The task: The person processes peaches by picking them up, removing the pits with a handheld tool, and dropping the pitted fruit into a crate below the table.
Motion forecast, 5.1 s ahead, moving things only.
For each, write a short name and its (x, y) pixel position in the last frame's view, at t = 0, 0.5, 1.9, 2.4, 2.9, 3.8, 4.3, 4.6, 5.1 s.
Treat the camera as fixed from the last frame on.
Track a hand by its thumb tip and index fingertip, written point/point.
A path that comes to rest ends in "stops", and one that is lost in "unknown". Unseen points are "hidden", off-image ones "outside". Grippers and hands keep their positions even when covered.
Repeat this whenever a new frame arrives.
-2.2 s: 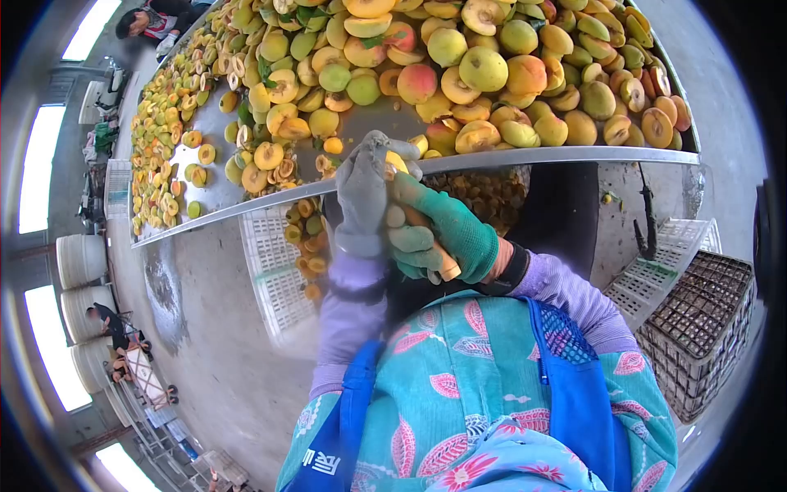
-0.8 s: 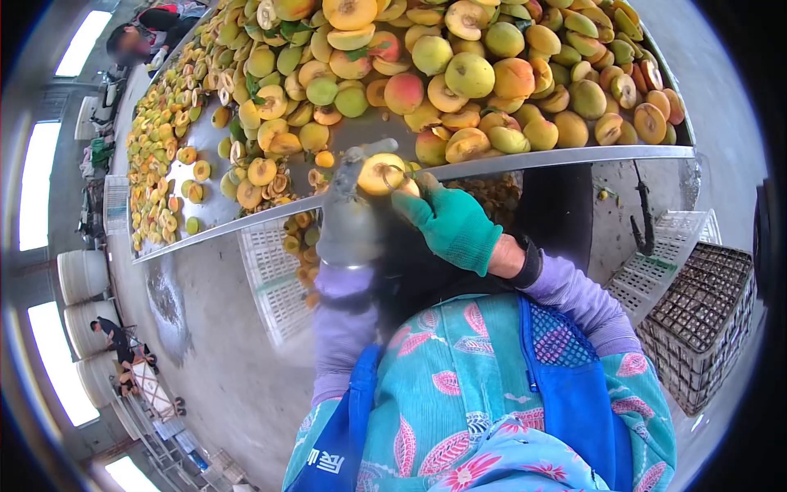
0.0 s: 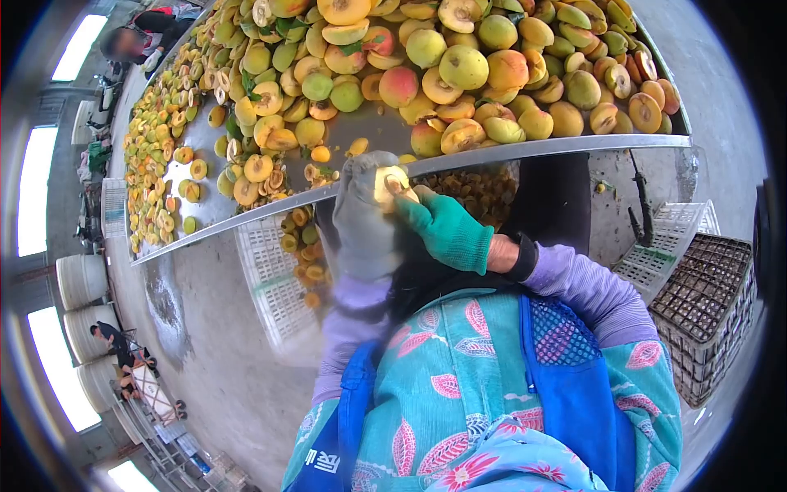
wooden-handled pitting tool: (408, 197) hidden (449, 211) (416, 138) (415, 154) (414, 184) (419, 216) (418, 208) (429, 212)
yellow peach half: (390, 184) (407, 175) hidden hidden hidden hidden hidden hidden hidden
red-blushed peach half: (398, 86) (398, 86) (398, 86) (379, 134) (370, 161) (398, 165) (409, 155) (393, 151) hidden
left hand: (389, 176)/(392, 161) (402, 149)/(415, 152) (380, 116)/(367, 87) (371, 127)/(373, 99) (372, 155)/(356, 124) (373, 152)/(375, 150) (391, 129)/(403, 132) (353, 131)/(389, 128) (253, 205)/(245, 201)
right hand: (395, 198)/(386, 204) (394, 195)/(387, 206) (437, 172)/(436, 209) (401, 146)/(409, 155) (409, 148)/(408, 172) (401, 181)/(403, 202) (407, 170)/(404, 207) (402, 172)/(402, 209) (414, 176)/(412, 215)

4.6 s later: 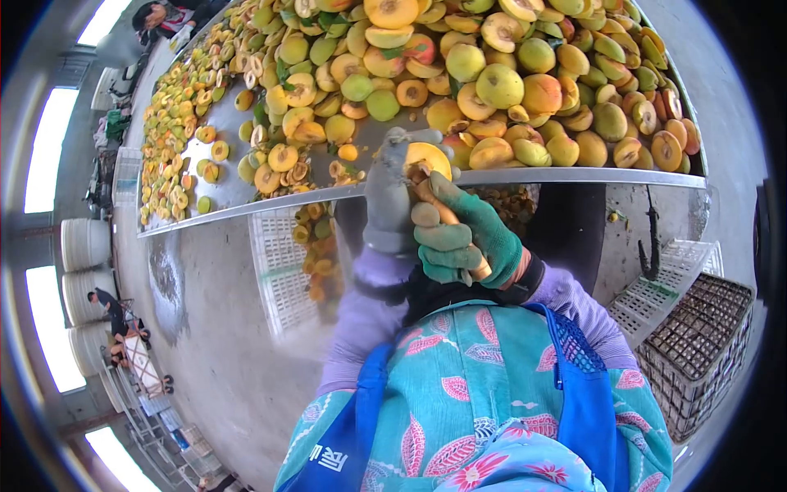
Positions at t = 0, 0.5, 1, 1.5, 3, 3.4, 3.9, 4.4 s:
wooden-handled pitting tool: (448, 221) (455, 225) (399, 197) (406, 192) (419, 183) (425, 185) (430, 159) (432, 159)
yellow-orange peach half: (283, 157) (283, 157) (315, 165) (391, 173) (411, 160) (415, 164) (421, 139) (428, 139)
left hand: (392, 137)/(426, 138) (276, 194)/(268, 190) (318, 166)/(309, 143) (365, 152)/(386, 150) (398, 152)/(402, 139) (409, 146)/(419, 144) (410, 121)/(419, 113) (404, 124)/(416, 118)
right hand: (435, 184)/(433, 221) (444, 188)/(437, 226) (390, 200)/(397, 199) (400, 212)/(401, 196) (410, 181)/(410, 200) (413, 186)/(416, 213) (424, 179)/(415, 151) (418, 188)/(415, 169)

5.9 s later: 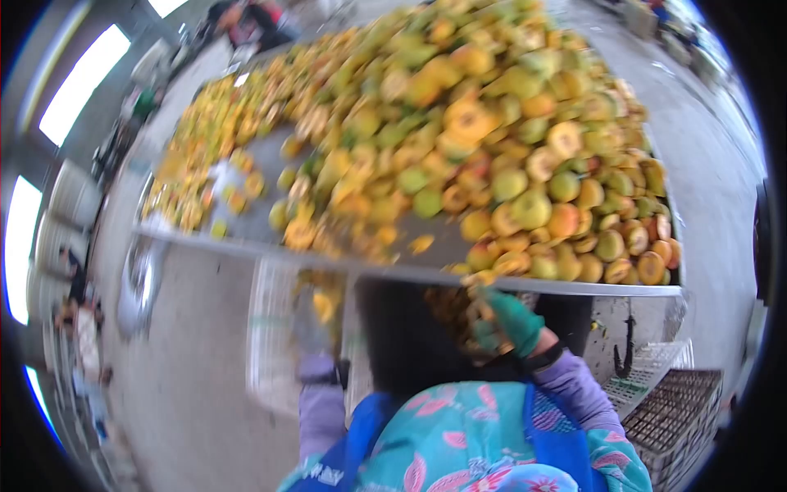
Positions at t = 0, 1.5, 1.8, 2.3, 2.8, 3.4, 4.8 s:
wooden-handled pitting tool: (484, 311) (469, 268) (460, 274) (457, 279) (466, 329) (490, 323) hidden
yellow-orange peach half: (299, 234) (440, 263) (442, 260) (450, 259) (453, 271) (356, 288) hidden
left hand: (311, 293)/(317, 290) (439, 254)/(444, 238) (431, 245)/(440, 232) (438, 246)/(451, 244) (446, 245)/(454, 249) (363, 265)/(365, 256) (441, 272)/(438, 259)
right hand: (481, 290)/(474, 318) (455, 275)/(473, 270) (452, 286)/(469, 284) (449, 283)/(452, 287) (453, 285)/(442, 306) (484, 295)/(478, 322) (443, 307)/(436, 315)

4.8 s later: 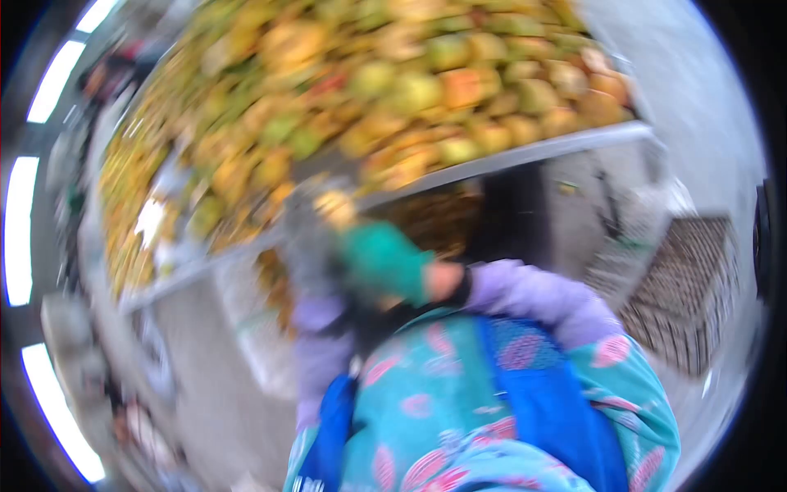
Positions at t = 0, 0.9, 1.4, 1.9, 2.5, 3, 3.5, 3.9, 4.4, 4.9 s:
wooden-handled pitting tool: hidden (398, 227) (382, 226) (382, 233) (336, 212) (350, 217) (375, 259) (383, 245) (344, 244) (318, 245)
orange peach half: (334, 207) (284, 247) hidden hidden hidden hidden hidden hidden hidden hidden
yellow peach half: hidden hidden hidden (246, 201) (315, 210) (332, 217) (344, 217) (355, 204) (300, 220) (302, 241)
yellow-green peach half with leaf: (200, 215) (200, 215) (230, 205) (249, 206) (278, 207) stops
left hand: (323, 210)/(316, 196) (256, 231)/(282, 220) (221, 190)/(226, 183) (242, 197)/(247, 180) (318, 199)/(321, 179) (313, 208)/(329, 193) (320, 205)/(334, 190) (340, 194)/(343, 185) (302, 210)/(314, 210) (278, 235)/(291, 222)
right hand: (334, 248)/(335, 259) (387, 187)/(393, 226) (370, 190)/(370, 223) (363, 198)/(360, 228) (332, 234)/(348, 216) (344, 231)/(359, 224) (349, 221)/(348, 251) (360, 224)/(358, 239) (327, 233)/(328, 246) (315, 260)/(329, 256)

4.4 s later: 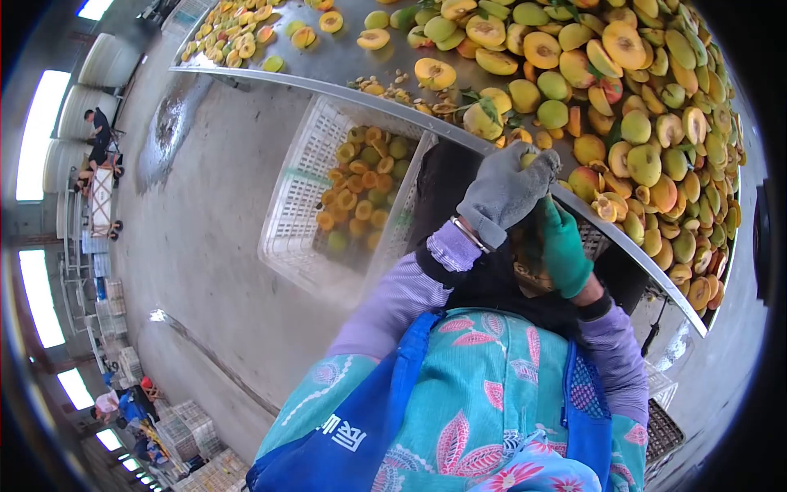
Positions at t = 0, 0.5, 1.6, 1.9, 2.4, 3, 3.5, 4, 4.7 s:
wooden-handled pitting tool: (544, 215) (519, 192) (598, 186) (568, 209) (578, 212) (575, 207) (588, 207) (570, 199) (580, 222)
yellow peach half: (530, 160) (511, 175) hidden hidden hidden hidden hidden hidden hidden
yellow-orange peach half: hidden hidden (555, 174) (568, 191) (589, 189) (575, 186) (585, 188) (587, 185) (581, 213)
left hand: (551, 159)/(545, 165) (497, 149)/(514, 150) (565, 177)/(561, 145) (565, 160)/(567, 160) (586, 176)/(578, 164) (584, 155)/(585, 162) (597, 162)/(596, 167) (594, 150)/(594, 158) (599, 190)/(600, 197)
right hand: (544, 195)/(521, 200) (511, 202)/(511, 207) (593, 178)/(572, 182) (552, 223)/(556, 209) (583, 201)/(552, 214) (578, 196)/(549, 214) (588, 197)/(565, 219) (568, 197)/(560, 203) (577, 227)/(569, 225)

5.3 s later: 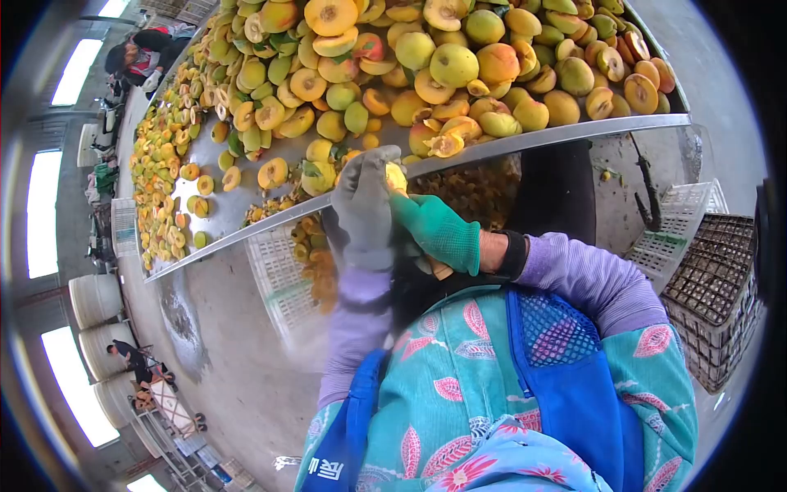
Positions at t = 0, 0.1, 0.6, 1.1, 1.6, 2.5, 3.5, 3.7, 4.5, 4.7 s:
wooden-handled pitting tool: (416, 234) (412, 208) (406, 177) (425, 214) (410, 160) (408, 168) (430, 211) (432, 205) (437, 187) (425, 195)
yellow-orange peach half: (395, 178) (401, 180) (396, 163) (401, 152) (405, 142) (383, 162) (397, 147) (402, 154) (420, 130) (412, 137)
left hand: (379, 159)/(392, 155) (383, 160)/(398, 160) (391, 137)/(406, 143) (405, 125)/(408, 130) (392, 113)/(400, 115) (354, 142)/(368, 135) (373, 137)/(376, 124) (386, 128)/(400, 128) (412, 108)/(432, 112) (404, 112)/(425, 120)
right hand: (389, 189)/(389, 222) (391, 193)/(399, 225) (388, 177)/(398, 217) (396, 155)/(402, 197) (394, 175)/(393, 178) (392, 174)/(409, 186) (392, 164)/(397, 191) (396, 159)/(407, 191) (415, 130)/(409, 165) (409, 138)/(399, 180)

